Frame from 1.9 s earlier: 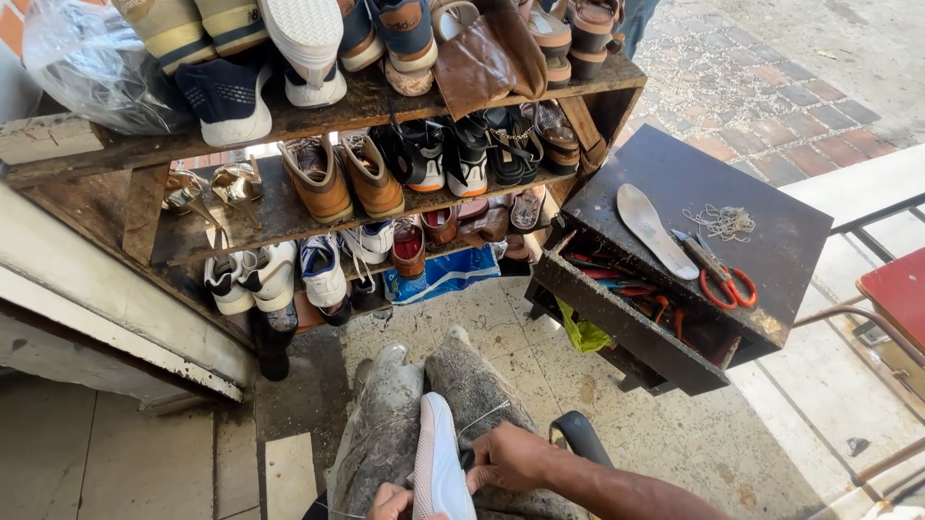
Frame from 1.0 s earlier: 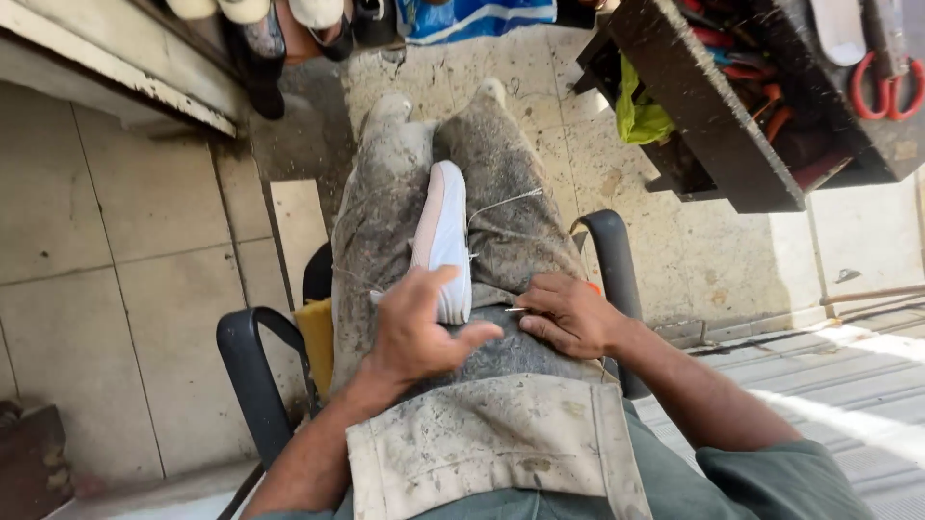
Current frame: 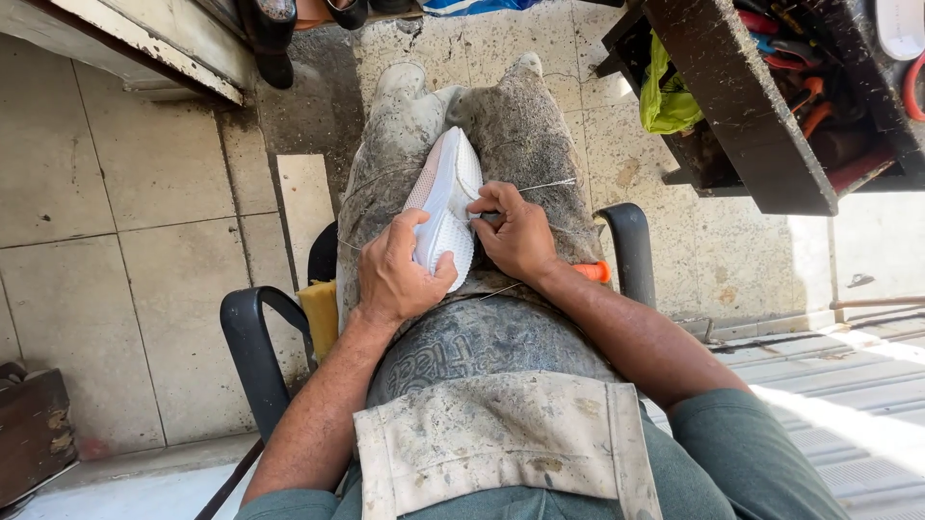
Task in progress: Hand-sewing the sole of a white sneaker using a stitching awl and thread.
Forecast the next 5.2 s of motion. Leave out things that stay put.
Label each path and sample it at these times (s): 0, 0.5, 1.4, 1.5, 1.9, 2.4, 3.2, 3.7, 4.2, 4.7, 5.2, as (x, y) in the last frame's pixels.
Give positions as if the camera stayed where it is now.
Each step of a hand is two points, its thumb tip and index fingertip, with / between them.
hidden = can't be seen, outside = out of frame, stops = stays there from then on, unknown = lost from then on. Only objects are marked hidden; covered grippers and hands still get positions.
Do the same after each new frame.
white sneaker: (447, 207) (445, 207) (450, 204) (450, 205) (446, 203) (437, 196) (423, 211) (423, 211) (423, 211) (423, 211) (442, 201)
white sewing thread: (488, 205) (483, 213) (489, 218) (492, 237) (492, 229) (481, 209) (292, 241) (264, 275) (268, 280) (336, 251) (518, 183)
left hand: (446, 258)/(425, 218) (450, 258)/(427, 217) (447, 251)/(423, 206) (441, 250)/(414, 205) (434, 245)/(407, 203) (423, 234)/(394, 198) (135, 235)/(111, 234) (91, 306)/(68, 312) (94, 317)/(73, 322) (151, 210)/(172, 216) (442, 236)/(406, 194)
right hand: (479, 222)/(483, 195) (481, 228)/(488, 197) (493, 274)/(500, 251) (513, 296)/(527, 280) (514, 258)/(532, 264) (490, 215)/(490, 204) (529, 214)/(547, 199) (508, 197)/(518, 187) (508, 191)/(520, 188) (468, 210)/(465, 200) (555, 182)/(552, 183)

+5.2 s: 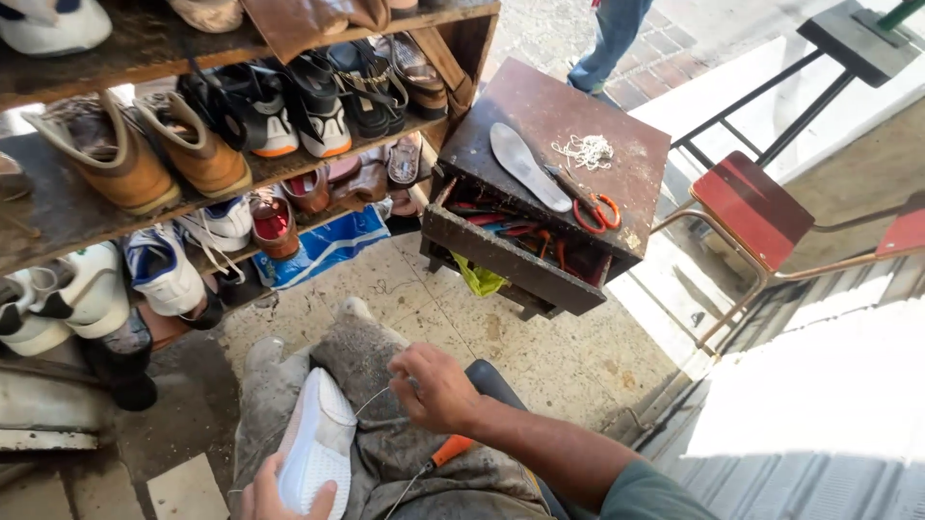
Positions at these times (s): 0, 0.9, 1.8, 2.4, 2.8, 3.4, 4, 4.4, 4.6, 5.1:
white sneaker: (318, 445) (310, 440) (313, 439) (313, 440) (305, 445) (303, 447) (303, 447) (301, 451) (301, 455) (296, 457)
orange-handled stitching awl: (447, 452) (407, 450) (396, 450) (390, 454) (391, 456) (377, 463) (370, 460) (359, 459) (349, 454) (364, 453)
white sewing thread: (374, 397) (379, 434) stops
left hand: (332, 478)/(285, 456) (308, 500)/(288, 455) (301, 511)/(284, 461) (299, 513)/(282, 461) outside/(266, 469) outside/(266, 468) outside/(269, 469) outside/(276, 473) outside/(278, 474) outside/(266, 473)
right hand: (397, 384)/(396, 386) (415, 467)/(390, 442) (404, 461)/(382, 438) (398, 465)/(375, 445) (398, 468)/(375, 447) (387, 475)/(364, 455) (388, 471)/(362, 458) (390, 467)/(355, 464) (382, 460)/(354, 463) (382, 461)/(352, 451)

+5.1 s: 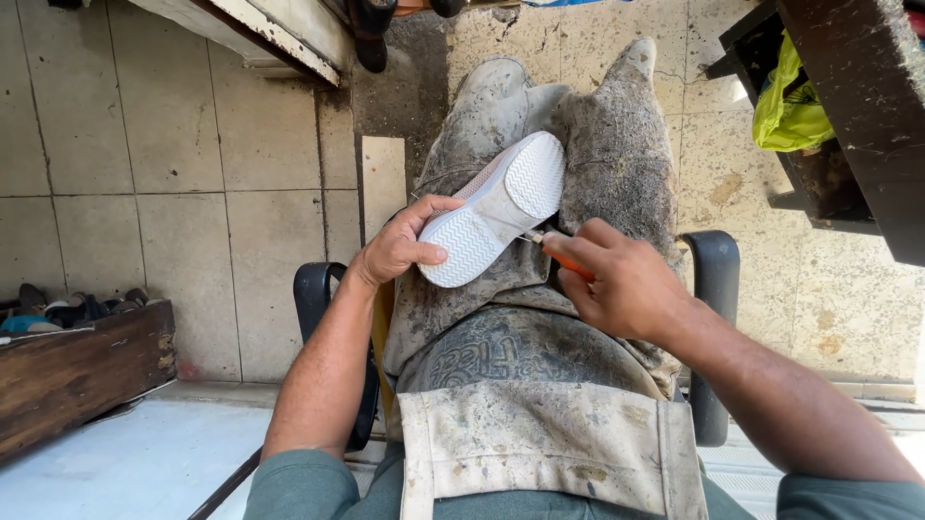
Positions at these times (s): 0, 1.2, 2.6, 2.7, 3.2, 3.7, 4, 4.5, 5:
white sneaker: (491, 209) (494, 211) (506, 223) (514, 228) (516, 235) (514, 236) (515, 233) (518, 224) (521, 222)
orange-handled stitching awl: (558, 253) (556, 252) (591, 259) (601, 268) (607, 275) (597, 257) (563, 245) (554, 247) (548, 258)
left hand: (444, 256)/(458, 203) (454, 263)/(464, 212) (480, 264)/(473, 204) (489, 254)/(476, 195) (503, 272)/(478, 204) (494, 250)/(482, 200) (488, 239)/(482, 201) (486, 232)/(484, 201) (489, 236)/(489, 212)
right hand: (569, 272)/(547, 243) (567, 274)/(545, 259) (591, 274)/(573, 254) (605, 280)/(586, 264) (613, 285)/(593, 273) (597, 270)/(584, 264) (584, 255)/(573, 265) (590, 260)/(555, 255) (568, 276)/(542, 259)

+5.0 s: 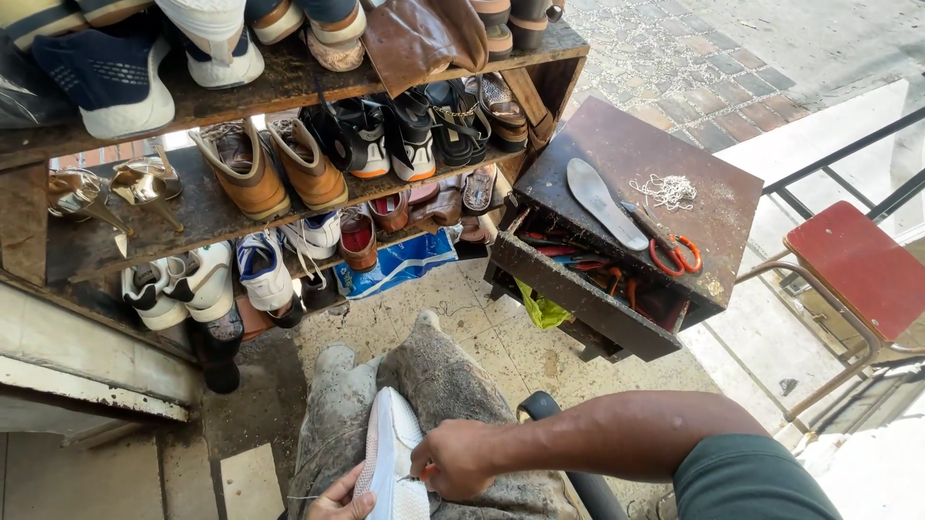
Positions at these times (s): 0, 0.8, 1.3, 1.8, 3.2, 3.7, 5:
white sneaker: (393, 462) (404, 464) (400, 464) (397, 469) (397, 461) (402, 468) (370, 439)
orange-handled stitching awl: (415, 475) hidden hidden hidden (504, 451) hidden (522, 463)
white sewing thread: (301, 497) (301, 497) (302, 504) (316, 515) hidden outside outside
left hand: (371, 492)/(365, 471) (405, 488)/(355, 467) (388, 497)/(355, 465) outside (397, 484)/(386, 498) (405, 499)/outside (388, 489)/(357, 456)
right hand: (434, 480)/(413, 480) (432, 480)/(448, 481) (436, 465)/(439, 470) (435, 467)/(437, 471) (428, 458)/(436, 459) (421, 481)/(439, 474) (452, 501)/(451, 484)

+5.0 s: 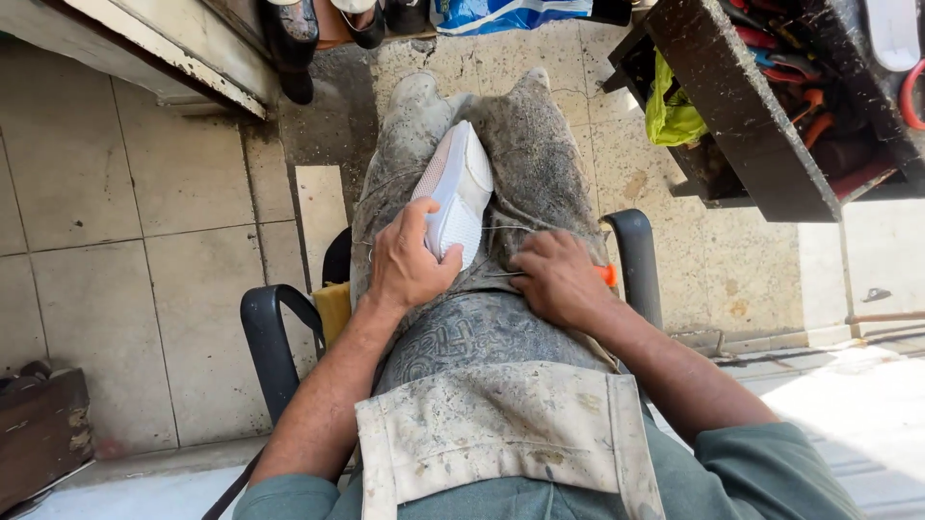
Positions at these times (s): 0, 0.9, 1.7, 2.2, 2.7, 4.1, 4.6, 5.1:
white sneaker: (454, 196) (443, 191) (431, 185) (428, 186) (429, 183) (487, 189) stops
orange-handled stitching awl: (601, 274) hidden (565, 275) stops
white sewing thread: (506, 227) (471, 193) (474, 200) (479, 208) (479, 206) (507, 191) (504, 212) (506, 158)
left hand: (456, 250)/(433, 208) (451, 223)/(428, 186) (423, 197)/(395, 166) (418, 203)/(390, 175) (419, 199)/(392, 173) (495, 228)/(484, 242) (532, 279)/(531, 290) (501, 143)/(500, 109)
right hand: (512, 280)/(515, 265) (478, 194)/(489, 171) (464, 223)/(474, 197) (489, 251)/(494, 252) (497, 203)/(478, 203) (528, 174)/(529, 166) (505, 199)/(507, 209) (524, 128)/(536, 137)

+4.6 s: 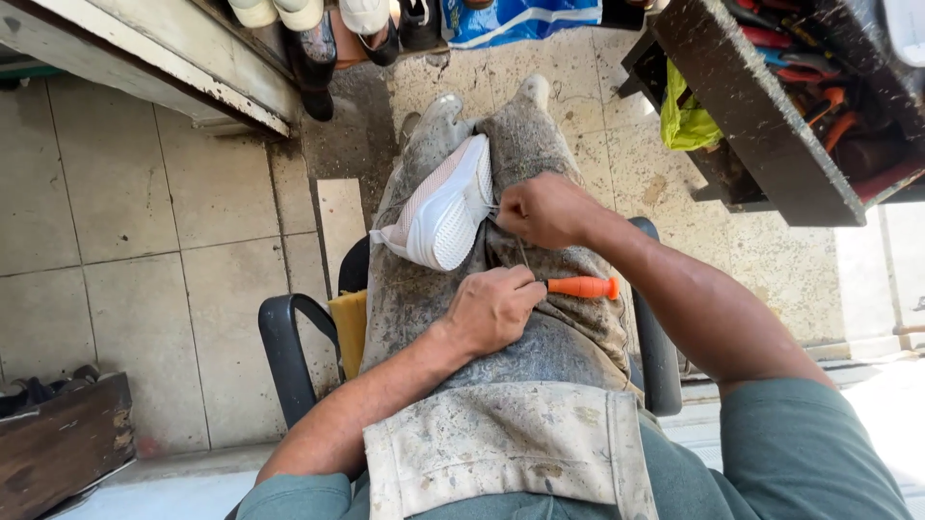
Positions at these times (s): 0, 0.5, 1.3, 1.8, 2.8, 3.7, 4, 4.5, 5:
white sewing thread: (504, 225) (502, 174) (505, 180) (510, 172) (515, 182) (281, 232) (471, 207) hidden hidden
left hand: (530, 291)/(530, 301) (495, 159)/(492, 127) (476, 242)/(468, 231) (423, 275)/(419, 252) (361, 201)/(364, 224) (134, 236)/(147, 250) (279, 222)/(265, 198) (395, 232)/(387, 236) (424, 224)/(422, 212)
right hand: (504, 213)/(508, 222) (517, 145)/(529, 153) (519, 158)/(531, 162) (525, 126)/(528, 138) (551, 163)/(560, 171) (494, 177)/(493, 192) (504, 164)/(500, 178) (462, 221)/(484, 222) (451, 247)/(500, 235)

